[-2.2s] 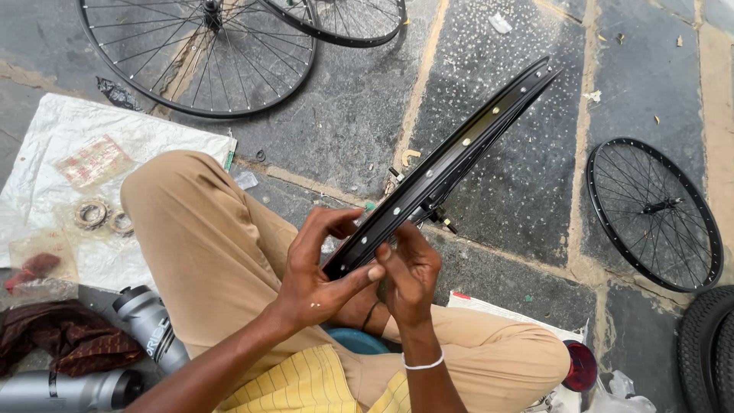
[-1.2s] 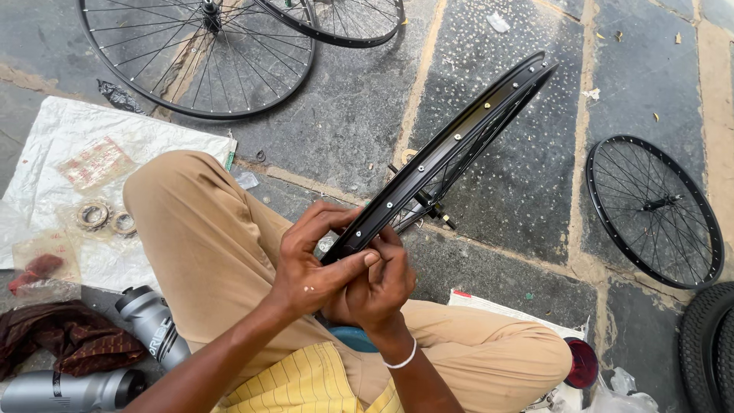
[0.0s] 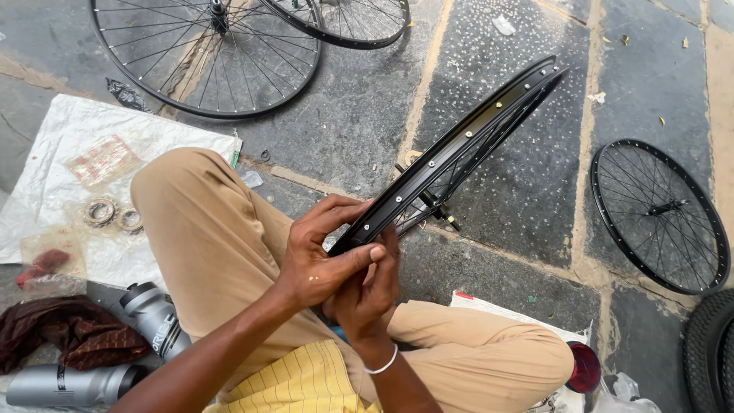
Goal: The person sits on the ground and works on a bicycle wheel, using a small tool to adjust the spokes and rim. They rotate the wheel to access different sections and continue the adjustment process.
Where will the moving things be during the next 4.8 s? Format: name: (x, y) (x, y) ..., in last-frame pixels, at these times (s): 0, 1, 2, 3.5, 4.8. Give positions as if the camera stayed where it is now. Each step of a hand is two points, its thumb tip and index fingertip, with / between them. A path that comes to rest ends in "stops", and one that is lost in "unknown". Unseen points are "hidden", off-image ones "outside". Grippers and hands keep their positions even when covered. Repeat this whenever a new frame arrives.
left hand: (378, 255)/(371, 206) (382, 268)/(379, 220) (381, 267)/(368, 221) stops
right hand: (358, 250)/(378, 227) (373, 248)/(389, 231) (368, 251)/(387, 225) (366, 236)/(384, 216) (366, 248)/(390, 231)

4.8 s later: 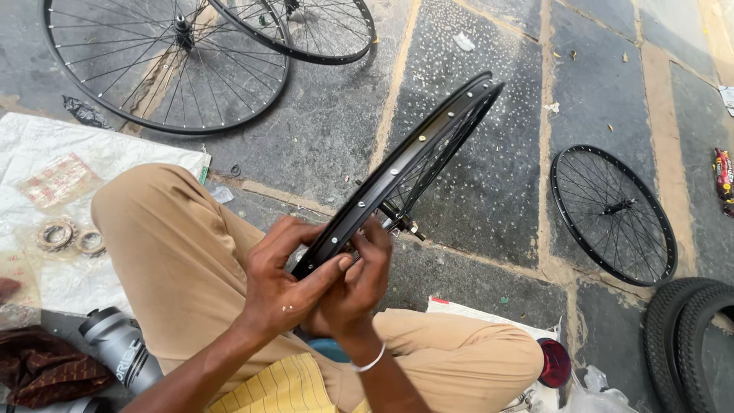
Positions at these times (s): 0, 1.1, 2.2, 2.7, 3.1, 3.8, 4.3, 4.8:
black spoked bicycle wheel: (396, 193) (389, 193) (387, 189) (396, 201) (393, 201) (419, 199) (393, 215) (401, 212)
small metal spoke wrench: (358, 243) (358, 242) (359, 246) hidden hidden (393, 242) (380, 248) (367, 254)
left hand: (341, 256)/(327, 223) (344, 265)/(319, 241) (349, 257)/(322, 214) (364, 282)/(342, 244) (359, 276)/(348, 240) (388, 257)/(382, 218) (317, 268)/(301, 244) (334, 278)/(332, 232)
right hand: (328, 255)/(351, 237) (361, 257)/(331, 231) (337, 241)/(337, 221) (378, 262)/(356, 233) (350, 258)/(353, 234) (385, 252)/(395, 238) (322, 272)/(317, 229) (316, 260)/(345, 249)

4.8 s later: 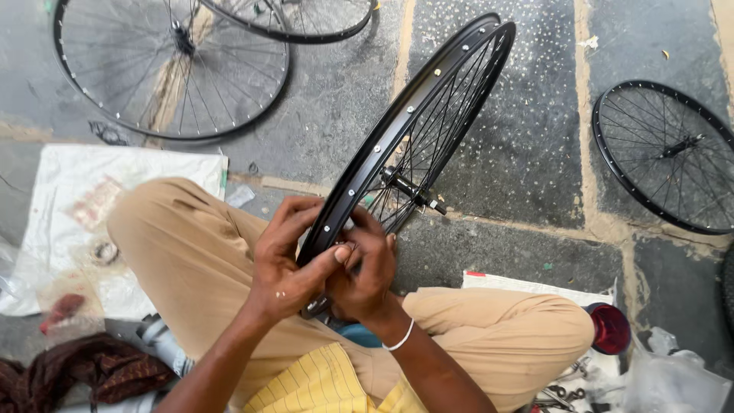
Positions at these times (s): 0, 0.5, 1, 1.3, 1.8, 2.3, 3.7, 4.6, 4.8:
black spoked bicycle wheel: (407, 174) (397, 165) (387, 159) (389, 161) (390, 162) (390, 163) (393, 159) (393, 162) (387, 162)
small metal spoke wrench: (380, 224) (366, 231) (367, 233) (367, 234) (368, 236) hidden (358, 214) (367, 222) (369, 222)
left hand: (344, 252)/(337, 206) (345, 227)/(323, 191) (357, 244)/(352, 204) (355, 247)/(347, 200) (356, 248)/(358, 200) (351, 245)/(345, 191) (348, 231)/(325, 207) (348, 228)/(321, 185) (348, 230)/(348, 191)
right hand: (324, 236)/(353, 221) (338, 220)/(362, 208) (336, 225)/(365, 211) (344, 229)/(365, 210) (347, 227)/(373, 215) (347, 233)/(354, 220) (365, 225)/(357, 199) (341, 207)/(365, 201) (342, 222)/(350, 207)

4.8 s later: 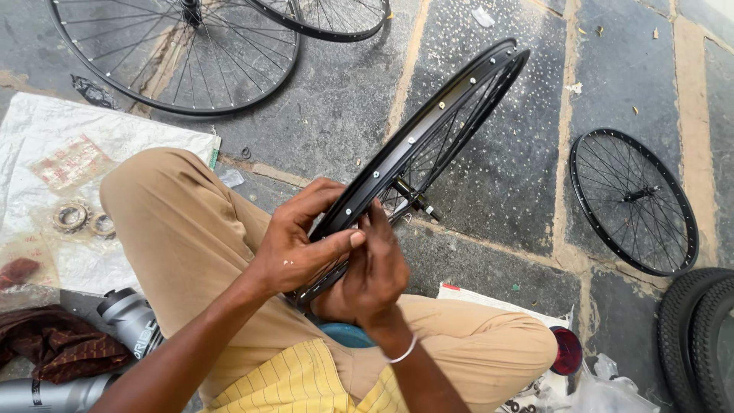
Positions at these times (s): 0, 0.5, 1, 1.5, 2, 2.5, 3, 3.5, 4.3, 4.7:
black spoked bicycle wheel: (409, 179) (420, 180) (418, 173) (416, 176) (420, 183) (423, 174) (425, 187) (424, 175) (430, 186) (444, 194)
left hand: (361, 240)/(365, 201) (378, 249)/(373, 204) (373, 249)/(356, 206) (375, 257)/(373, 207) (375, 261)/(376, 217) (381, 253)/(369, 220) (379, 270)/(386, 222) (383, 252)/(354, 221) (371, 263)/(356, 215) (361, 270)/(359, 231)
right hand: (354, 230)/(366, 217) (354, 244)/(376, 230) (368, 216)/(389, 208) (383, 240)/(389, 210) (365, 254)/(378, 235) (378, 226)/(382, 198) (368, 258)/(386, 238) (398, 245)/(382, 212) (382, 241)/(378, 222) (359, 255)/(343, 206)

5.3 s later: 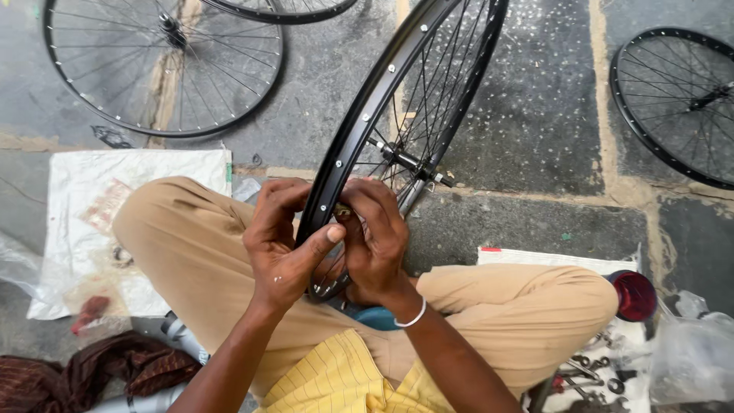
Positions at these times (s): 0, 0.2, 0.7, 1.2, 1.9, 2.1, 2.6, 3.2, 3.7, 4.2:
black spoked bicycle wheel: (407, 147) (397, 150) (387, 135) (383, 143) (402, 169) (412, 162) (409, 151) (403, 131) (403, 139) (407, 132)
small metal spoke wrench: (342, 212) (349, 201) hidden hidden (352, 208) (367, 205) (343, 225) hidden hidden hidden
left hand: (340, 228)/(318, 184) (342, 228)/(320, 188) (354, 237)/(336, 198) (346, 240)/(326, 194) (362, 222)/(340, 190) (349, 235)/(331, 198) (337, 250)/(316, 213) (358, 243)/(341, 204) (353, 231)/(327, 189) (366, 250)/(346, 196)
right hand: (346, 206)/(349, 188) (347, 210)/(347, 180) (367, 220)/(347, 201) (347, 214)/(353, 192) (359, 224)/(363, 204) (365, 224)/(378, 195) (328, 228)/(339, 201) (366, 222)/(349, 171) (337, 221)/(350, 195) (377, 224)/(359, 186)

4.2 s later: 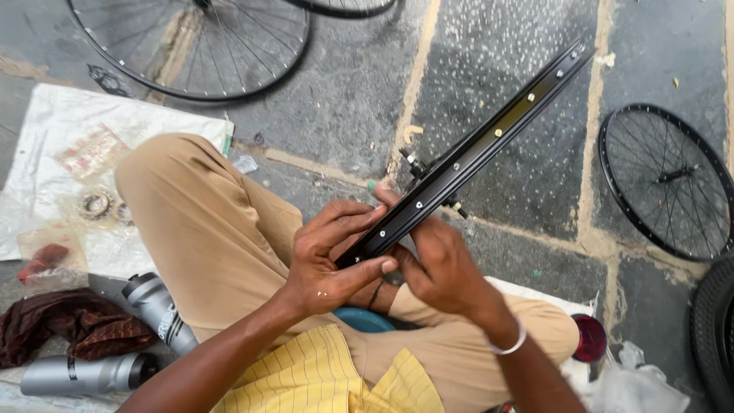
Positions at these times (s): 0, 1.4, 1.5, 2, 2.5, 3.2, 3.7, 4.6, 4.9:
black spoked bicycle wheel: (453, 166) (446, 183) (440, 186) (431, 186) (435, 168) (434, 163) (429, 164) (443, 166) (451, 170)
small metal spoke wrench: hidden (380, 226) (381, 224) (384, 230) (386, 235) hidden hidden hidden (411, 226)
left hand: (391, 268)/(382, 213) (370, 260)/(352, 216) (367, 255)/(349, 220) (371, 263)/(372, 223) (380, 249)/(357, 199) (385, 253)/(368, 217) (381, 255)/(382, 209) (393, 253)/(370, 211) (392, 258)/(370, 209)
right hand: (403, 245)/(396, 206) (374, 253)/(381, 214) (376, 265)/(368, 216) (363, 262)/(377, 239) (365, 228)/(372, 213) (380, 233)/(379, 209) (369, 251)/(392, 226) (368, 239)/(400, 214) (410, 228)/(417, 217)

